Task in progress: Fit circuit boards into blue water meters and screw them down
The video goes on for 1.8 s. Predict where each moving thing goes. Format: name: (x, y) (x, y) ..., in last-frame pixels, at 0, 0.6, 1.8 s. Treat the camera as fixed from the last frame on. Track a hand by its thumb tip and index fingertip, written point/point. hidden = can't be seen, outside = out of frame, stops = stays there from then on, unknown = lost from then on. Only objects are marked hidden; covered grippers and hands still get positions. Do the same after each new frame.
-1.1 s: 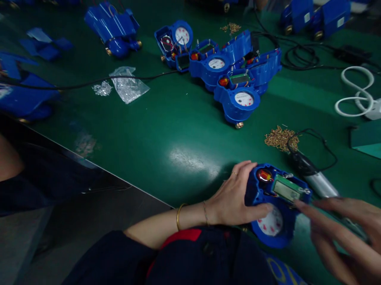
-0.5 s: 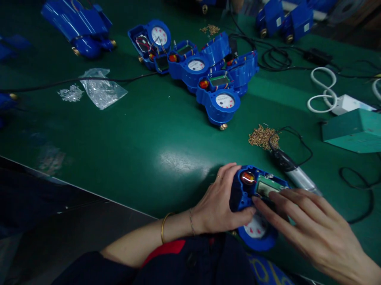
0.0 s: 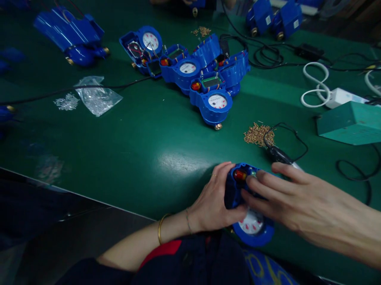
green circuit board with LCD: (255, 179) (265, 188) (262, 184)
left hand: (248, 211)/(239, 167) (250, 204)/(237, 166) (242, 187)/(246, 170)
right hand: (270, 198)/(244, 196) (264, 204)/(279, 163) (263, 206)/(265, 167)

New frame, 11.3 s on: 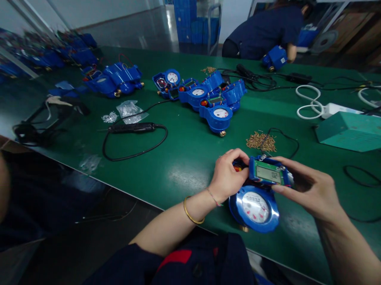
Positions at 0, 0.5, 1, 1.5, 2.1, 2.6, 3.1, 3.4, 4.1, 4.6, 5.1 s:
blue water meter: (254, 196) (253, 197) (254, 197) (252, 199) (254, 198) (250, 205) (248, 202) (247, 200) (246, 204) (251, 204) (252, 203)
green circuit board with LCD: (270, 173) (267, 171) (267, 171) (264, 170) (264, 173) (260, 186) (259, 187) (260, 185) (259, 183) (265, 179) (267, 179)
left hand: (249, 168)/(250, 164) (251, 167)/(260, 159) (252, 167)/(261, 159) (250, 168)/(261, 159) (250, 167)/(260, 160) (246, 176)/(260, 169) (246, 174)/(261, 166) (244, 173)/(259, 164) (244, 174)/(253, 165) (246, 181)/(251, 165) (260, 191)/(264, 162)
right hand: (270, 184)/(271, 161) (260, 189)/(265, 159) (260, 176)/(259, 159) (242, 183)/(260, 155) (253, 179)/(252, 169) (249, 183)/(250, 172) (249, 176)/(248, 170) (266, 181)/(258, 163) (261, 192)/(264, 165) (268, 187)/(270, 166) (267, 187)/(271, 167)

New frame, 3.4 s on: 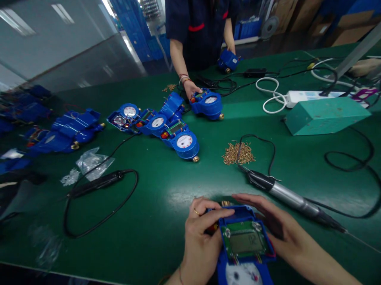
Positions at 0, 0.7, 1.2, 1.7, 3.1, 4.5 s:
blue water meter: (240, 252) (239, 257) (241, 261) (240, 267) (243, 255) (239, 256)
green circuit board with LCD: (245, 240) (244, 235) (247, 232) (249, 233) (243, 227) (241, 224)
left hand: (226, 220)/(236, 211) (226, 221)/(231, 210) (229, 236)/(229, 210) (244, 257)/(240, 211) (239, 243)/(235, 208) (244, 251)/(235, 204)
right hand: (251, 231)/(237, 201) (250, 244)/(242, 213) (254, 241)/(247, 215) (254, 239)/(248, 215) (268, 246)/(261, 236) (255, 250)/(261, 232)

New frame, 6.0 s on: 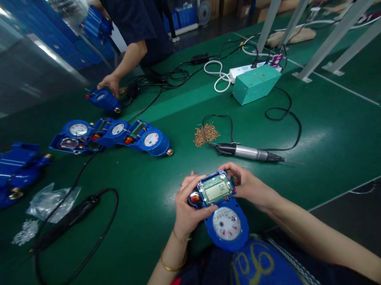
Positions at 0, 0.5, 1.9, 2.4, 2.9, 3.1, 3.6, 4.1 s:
blue water meter: (221, 211) (221, 212) (222, 214) (222, 214) (223, 216) (223, 217) (219, 218) (218, 217)
green circuit board with LCD: (216, 189) (216, 191) (219, 192) (221, 194) (220, 195) (220, 195) (217, 197) (217, 200)
silver and black electric screwdriver: (248, 153) (248, 153) (248, 153) (248, 153) (248, 153) (248, 153) (243, 155) (190, 137)
left hand: (221, 208)/(208, 179) (221, 210)/(208, 179) (221, 211)/(211, 179) (223, 214)/(211, 182) (222, 229)/(207, 180) (222, 216)/(210, 180) stops
right hand: (222, 193)/(218, 174) (230, 187)/(232, 184) (238, 197)/(230, 189) (228, 202)/(220, 175) (228, 199)/(220, 178) (229, 201)/(221, 179) (249, 159)/(238, 150) (182, 128)/(183, 117)

